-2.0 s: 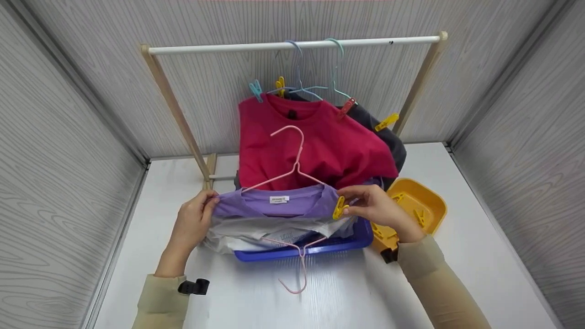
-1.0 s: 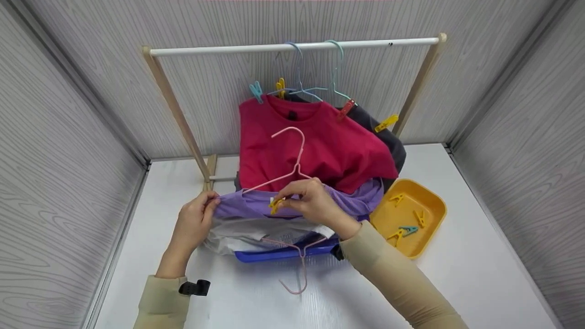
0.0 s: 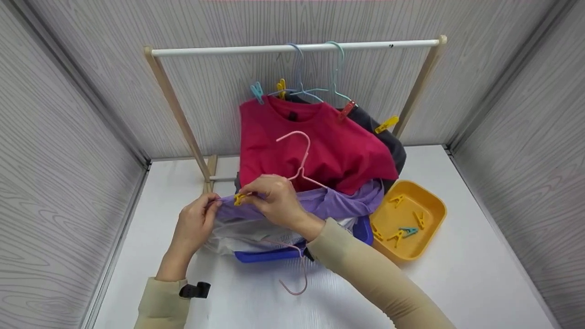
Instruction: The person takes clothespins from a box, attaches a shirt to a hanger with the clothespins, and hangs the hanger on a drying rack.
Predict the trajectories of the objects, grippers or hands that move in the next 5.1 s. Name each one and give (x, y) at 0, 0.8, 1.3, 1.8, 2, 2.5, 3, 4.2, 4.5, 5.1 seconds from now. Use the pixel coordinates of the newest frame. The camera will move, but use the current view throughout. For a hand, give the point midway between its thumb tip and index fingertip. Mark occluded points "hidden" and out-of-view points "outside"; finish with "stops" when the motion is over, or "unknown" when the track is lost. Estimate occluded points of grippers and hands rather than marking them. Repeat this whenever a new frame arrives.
purple T-shirt on pink hanger: (309, 203) (308, 204) (310, 204) (316, 201) (266, 211) (291, 210) stops
right hand: (236, 193) (230, 193) (229, 195) (244, 201) (261, 203) (333, 180) (389, 160) (401, 183) (400, 183) (389, 199)

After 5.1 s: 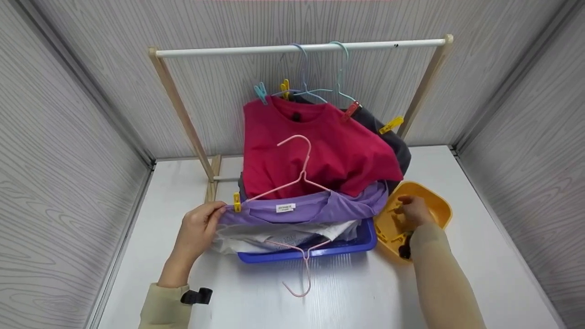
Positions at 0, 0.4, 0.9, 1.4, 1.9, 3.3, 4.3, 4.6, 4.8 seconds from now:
yellow clothespin: (399, 208) (395, 212) (394, 215) (393, 213) (395, 210) (401, 200) (392, 195) (386, 193) (382, 191)
right hand: (394, 201) (387, 211) (387, 219) (388, 212) (389, 205) (397, 194) (390, 188) (386, 186) (384, 184)

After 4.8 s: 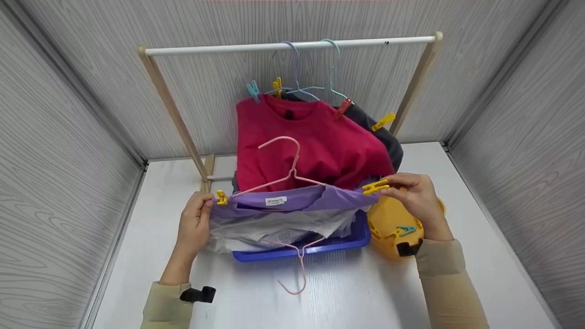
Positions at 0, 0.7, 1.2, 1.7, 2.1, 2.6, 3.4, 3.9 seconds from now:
purple T-shirt on pink hanger: (287, 203) (287, 202) (287, 202) (286, 202) (285, 201) (285, 200) (285, 189) (284, 178)
yellow clothespin: (375, 187) (355, 189) (348, 190) (345, 185) stops
left hand: (211, 196) (210, 196) (209, 196) (208, 196) (205, 196) (208, 194) (200, 172) (191, 148)
right hand: (376, 181) (357, 181) (349, 182) (346, 186) (351, 192) (355, 188) (362, 166) (361, 149)

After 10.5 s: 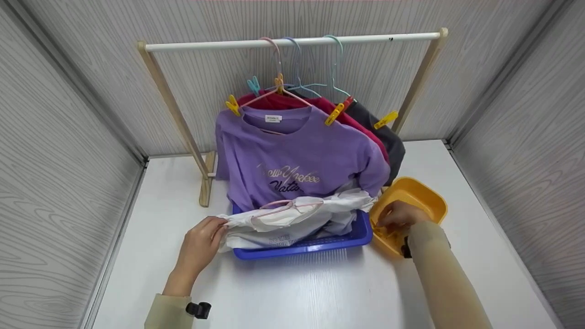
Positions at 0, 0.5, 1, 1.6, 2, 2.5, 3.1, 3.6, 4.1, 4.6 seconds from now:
yellow clothespin: (378, 229) (381, 226) (383, 223) (387, 214) (397, 203) (397, 200) (398, 199) (387, 201) (368, 208) (342, 207)
left hand: (224, 220) (224, 220) (224, 220) (221, 219) (218, 218) (220, 218) (218, 218) (217, 214) stops

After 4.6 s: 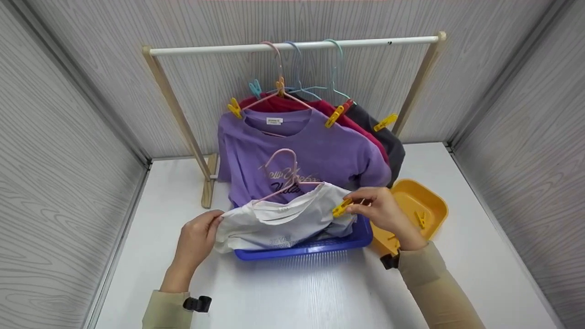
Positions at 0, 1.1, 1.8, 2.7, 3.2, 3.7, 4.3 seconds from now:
white T-shirt on pink hanger: (292, 219) (289, 228) (284, 232) (282, 235) (286, 225) (292, 221) (293, 220)
yellow clothespin: (342, 208) (264, 215) (244, 209) stops
right hand: (341, 201) (261, 210) (240, 204) (243, 204) (278, 213) (330, 204) (396, 185)

